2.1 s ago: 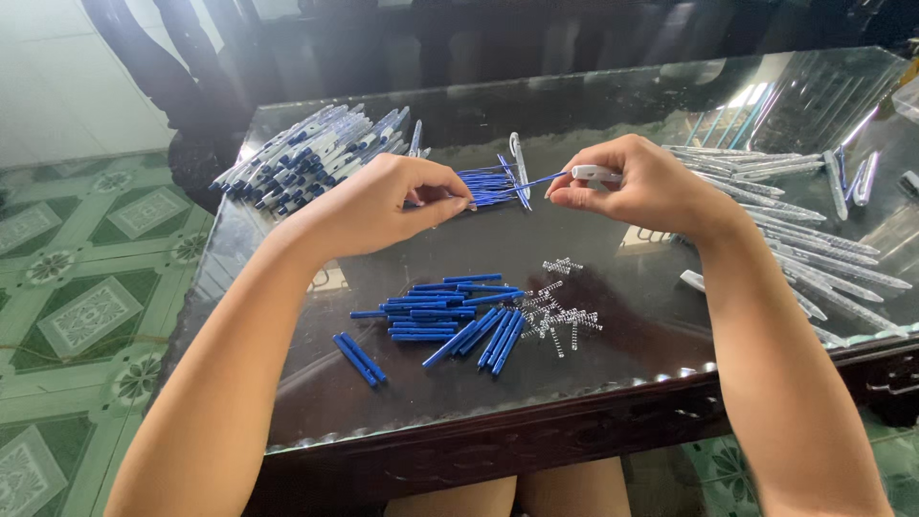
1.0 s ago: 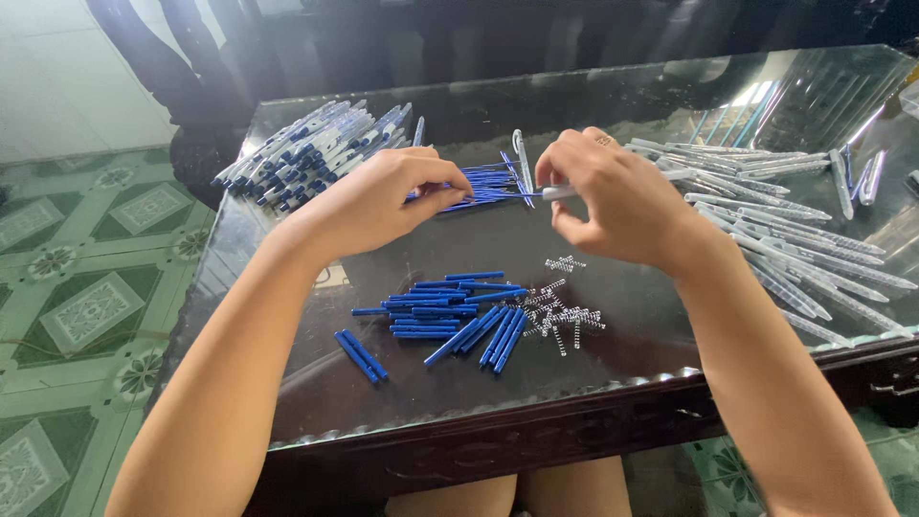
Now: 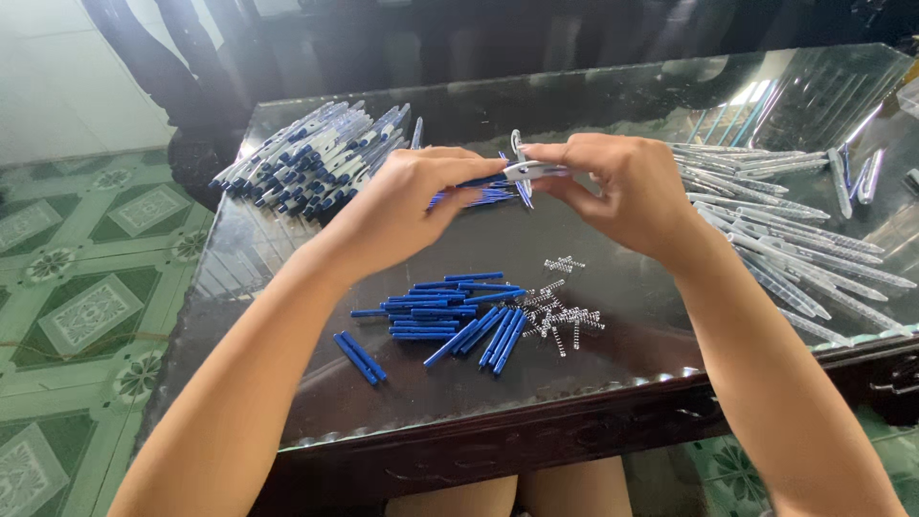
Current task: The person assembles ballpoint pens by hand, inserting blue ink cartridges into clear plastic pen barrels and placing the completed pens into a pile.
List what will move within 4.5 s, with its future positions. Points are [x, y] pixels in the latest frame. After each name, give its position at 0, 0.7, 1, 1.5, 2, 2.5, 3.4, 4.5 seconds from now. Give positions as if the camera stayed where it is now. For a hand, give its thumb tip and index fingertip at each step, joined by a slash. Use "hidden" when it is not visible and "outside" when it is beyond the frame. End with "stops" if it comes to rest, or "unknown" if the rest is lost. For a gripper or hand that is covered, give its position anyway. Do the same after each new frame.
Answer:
clear pen barrel with white clip: [546, 171] [524, 185] [521, 188] [369, 114] [340, 143] [407, 179] stops
clear pen barrel with white clip: [704, 283] [704, 283] [704, 283] [704, 283] [704, 283] [720, 289] [565, 213] [562, 225]
small metal spring: hidden hidden hidden hidden hidden hidden [543, 267] [527, 219]
left hand: [482, 189]/[501, 169] [481, 197]/[465, 192] [483, 201]/[469, 197] [347, 127]/[314, 157] [344, 174]/[308, 188] [403, 183]/[368, 204] [533, 270]/[518, 257] [510, 224]/[518, 234]
right hand: [538, 176]/[522, 152] [525, 191]/[516, 176] [524, 195]/[516, 179] [569, 169]/[572, 144] [616, 148]/[626, 132] [706, 274]/[720, 282] [551, 248]/[559, 237] [562, 254]/[562, 253]

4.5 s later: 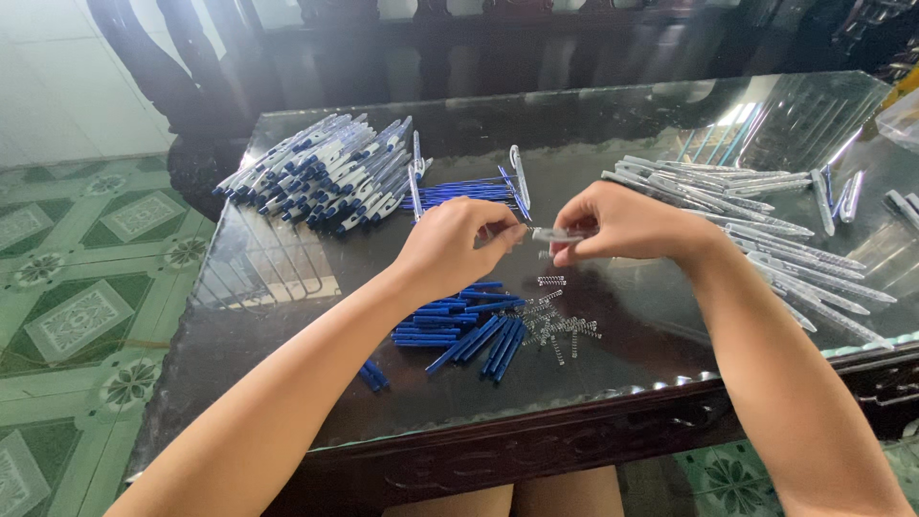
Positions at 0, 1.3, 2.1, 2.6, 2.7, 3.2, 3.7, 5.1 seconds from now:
clear pen barrel with white clip: [563, 236] [557, 199] [564, 205] [571, 196] [589, 181] [577, 220] [578, 224] [598, 194]
thin blue ink refill: hidden hidden [478, 219] [513, 206] [530, 180] [524, 238] [524, 241] [535, 194]
blue plastic plunger tube: hidden hidden [474, 287] [474, 287] [474, 287] [471, 259] [482, 248] [482, 206]
left hand: [511, 235]/[518, 244] [464, 230]/[459, 213] [450, 227]/[440, 221] [491, 269]/[468, 233] [469, 288]/[454, 269] [470, 275]/[466, 258] [468, 250]/[469, 244] [484, 216]/[498, 210]
right hand: [560, 264]/[560, 263] [540, 195]/[545, 229] [540, 224]/[564, 233] [543, 208]/[554, 220] [562, 187]/[582, 221] [556, 237]/[577, 256] [557, 244]/[580, 260] [565, 216]/[551, 205]

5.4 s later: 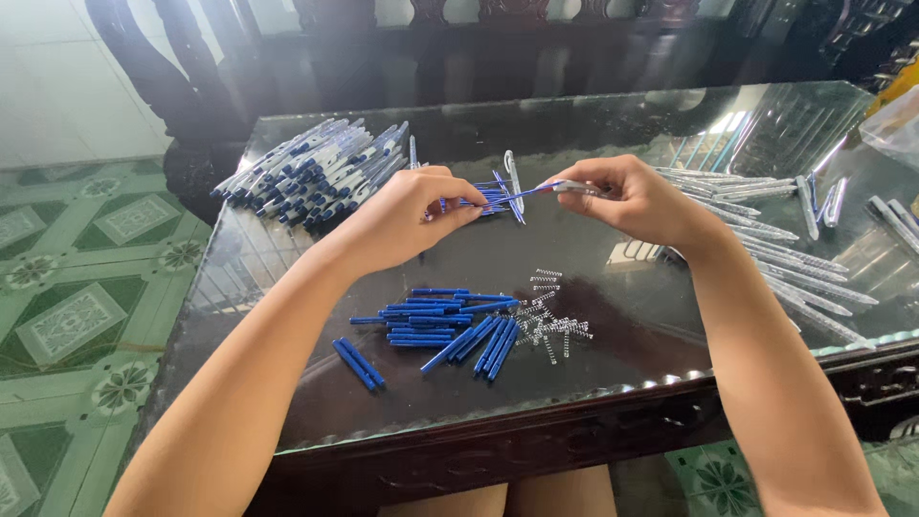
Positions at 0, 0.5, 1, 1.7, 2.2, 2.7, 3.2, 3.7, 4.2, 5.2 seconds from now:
clear pen barrel with white clip: [583, 188] [588, 183] [587, 194] [574, 185] [545, 204] [541, 200] [527, 213] [483, 147] [338, 151] [374, 163]
blue plastic plunger tube: [471, 207] [468, 205] [467, 205] [475, 188] [490, 206] [485, 209] [480, 212] hidden hidden hidden
left hand: [472, 212]/[484, 207] [465, 212]/[480, 208] [467, 213]/[477, 210] [462, 189]/[468, 191] [479, 205]/[486, 205] [459, 204]/[466, 202] [480, 212]/[470, 211] [426, 159]/[407, 176] [334, 161]/[302, 184] [526, 282]/[545, 270]
right hand: [557, 202]/[545, 202] [568, 190]/[549, 190] [563, 208]/[541, 202] [551, 196]/[539, 179] [533, 219]/[517, 199] [533, 212]/[515, 199] [523, 222]/[503, 204] [549, 194]/[549, 136] [661, 202]/[682, 177] [610, 209]/[614, 201]

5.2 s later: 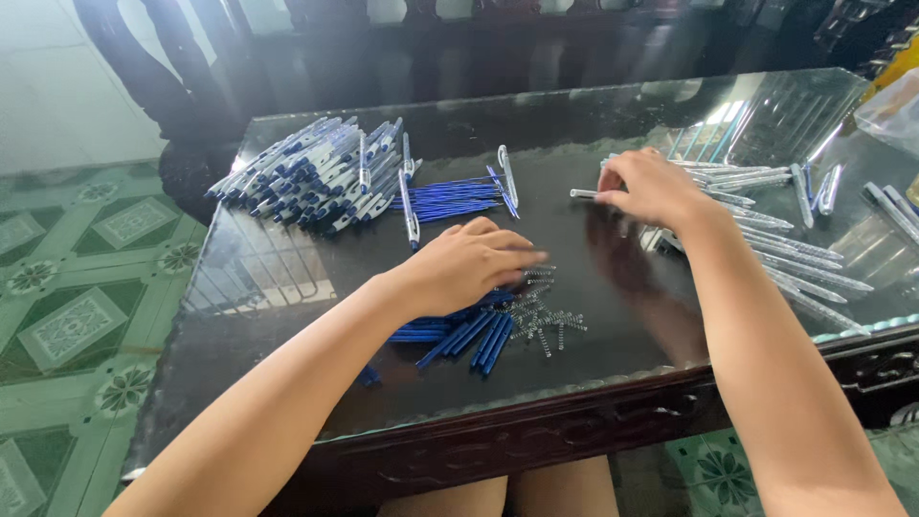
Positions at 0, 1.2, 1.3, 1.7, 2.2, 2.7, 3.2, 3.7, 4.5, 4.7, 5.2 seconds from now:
clear pen barrel with white clip: [600, 195] [547, 243] [547, 245] [567, 190] [555, 196] [551, 201] [553, 207] [536, 222] [557, 232] [556, 231] [557, 222]
thin blue ink refill: hidden hidden hidden hidden [466, 212] [496, 206] [495, 204] [501, 217] [502, 237] [502, 236] [504, 224]
small metal spring: [541, 267] [510, 255] [513, 251] hidden hidden hidden hidden hidden hidden hidden hidden
left hand: [516, 275]/[536, 262] [497, 263]/[498, 258] [501, 258]/[498, 252] [437, 211]/[427, 212] [422, 212]/[431, 217] [438, 213]/[451, 218] [440, 211]/[451, 217] [472, 215]/[471, 220] [457, 248]/[452, 245] [457, 243]/[449, 241] [457, 236]/[448, 232]
right hand: [602, 201]/[605, 193] [544, 250]/[533, 245] [539, 251]/[529, 248] [561, 166]/[549, 187] [540, 183]/[550, 218] [541, 207]/[528, 210] [539, 208]/[521, 205] [520, 231]/[492, 225] [557, 233]/[524, 237] [555, 230]/[524, 236] [554, 225]/[524, 224]

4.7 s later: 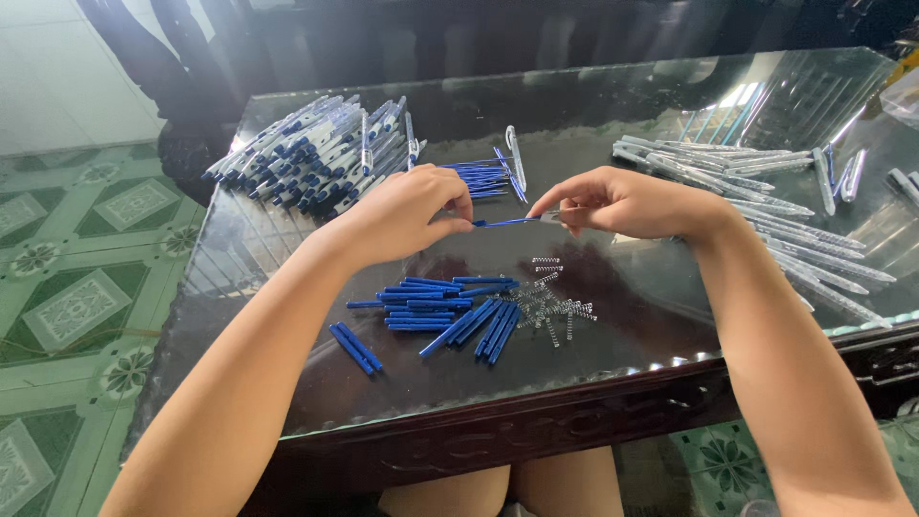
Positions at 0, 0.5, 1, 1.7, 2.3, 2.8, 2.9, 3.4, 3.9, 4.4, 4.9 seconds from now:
clear pen barrel with white clip: [567, 217] [569, 207] [541, 192] [542, 184] [537, 192] [531, 176] [486, 122] [341, 131] hidden hidden hidden
clear pen barrel with white clip: hidden hidden hidden hidden hidden hidden hidden hidden [668, 165] [606, 161] [582, 232]
blue plastic plunger tube: [477, 224] [481, 211] [497, 202] [494, 187] [494, 198] hidden hidden hidden hidden hidden hidden
left hand: [463, 229]/[455, 226] [463, 221]/[454, 217] [498, 211]/[497, 203] [491, 193]/[480, 193] [495, 203]/[479, 201] [481, 183]/[479, 183] [417, 146]/[420, 153] [332, 140]/[315, 162] [387, 156]/[375, 148] [542, 262]/[538, 259] [535, 261]/[529, 247]
right hand: [566, 216]/[533, 221] [565, 210]/[533, 209] [528, 203]/[519, 185] [521, 189]/[524, 182] [521, 194]/[524, 192] [516, 196]/[513, 169] [549, 166]/[551, 98] [678, 166]/[700, 140] [657, 181]/[666, 159] [588, 177]/[577, 160] [574, 249]/[560, 242]

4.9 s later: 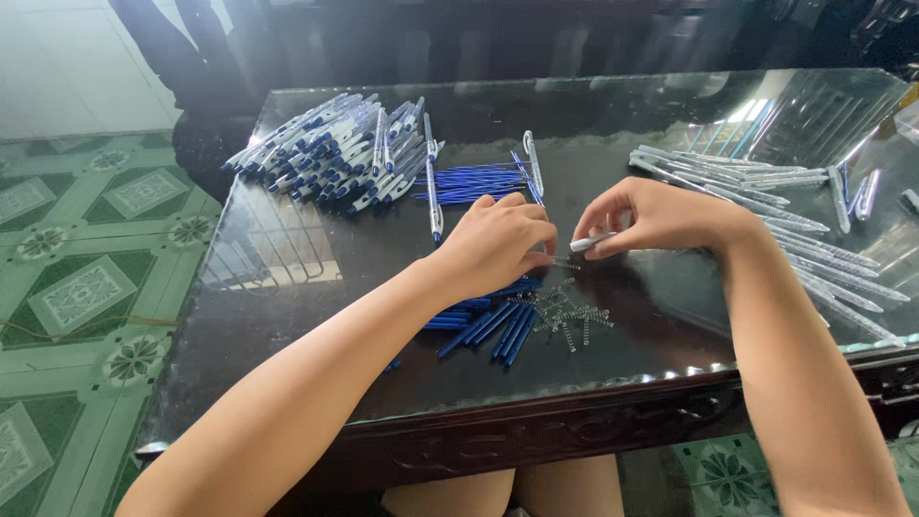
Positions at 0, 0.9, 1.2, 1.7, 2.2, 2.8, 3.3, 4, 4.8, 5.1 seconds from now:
clear pen barrel with white clip: [599, 240] [581, 213] [580, 206] [592, 210] [578, 189] [583, 195] [570, 209] [600, 197] stops
thin blue ink refill: hidden hidden hidden hidden [501, 202] [528, 191] [532, 205] [534, 194] stops
blue plastic plunger tube: hidden hidden hidden hidden hidden hidden hidden [487, 266] [489, 198] [492, 197]
small metal spring: [564, 263] [547, 209] [552, 199] hidden hidden hidden hidden hidden hidden hidden
left hand: [550, 266]/[544, 252] [531, 208]/[530, 210] [544, 196]/[546, 199] [529, 189]/[527, 178] [456, 199]/[466, 201] [465, 193]/[479, 198] [506, 204]/[510, 203] [495, 286]/[486, 273] [467, 208]/[464, 206] [464, 207]/[463, 203]
right hand: [590, 256]/[576, 248] [572, 229]/[562, 222] [572, 217]/[563, 213] [567, 189]/[541, 185] [575, 183]/[550, 189] [580, 195]/[553, 192] [549, 218]/[519, 210] [591, 201]/[564, 201] stops

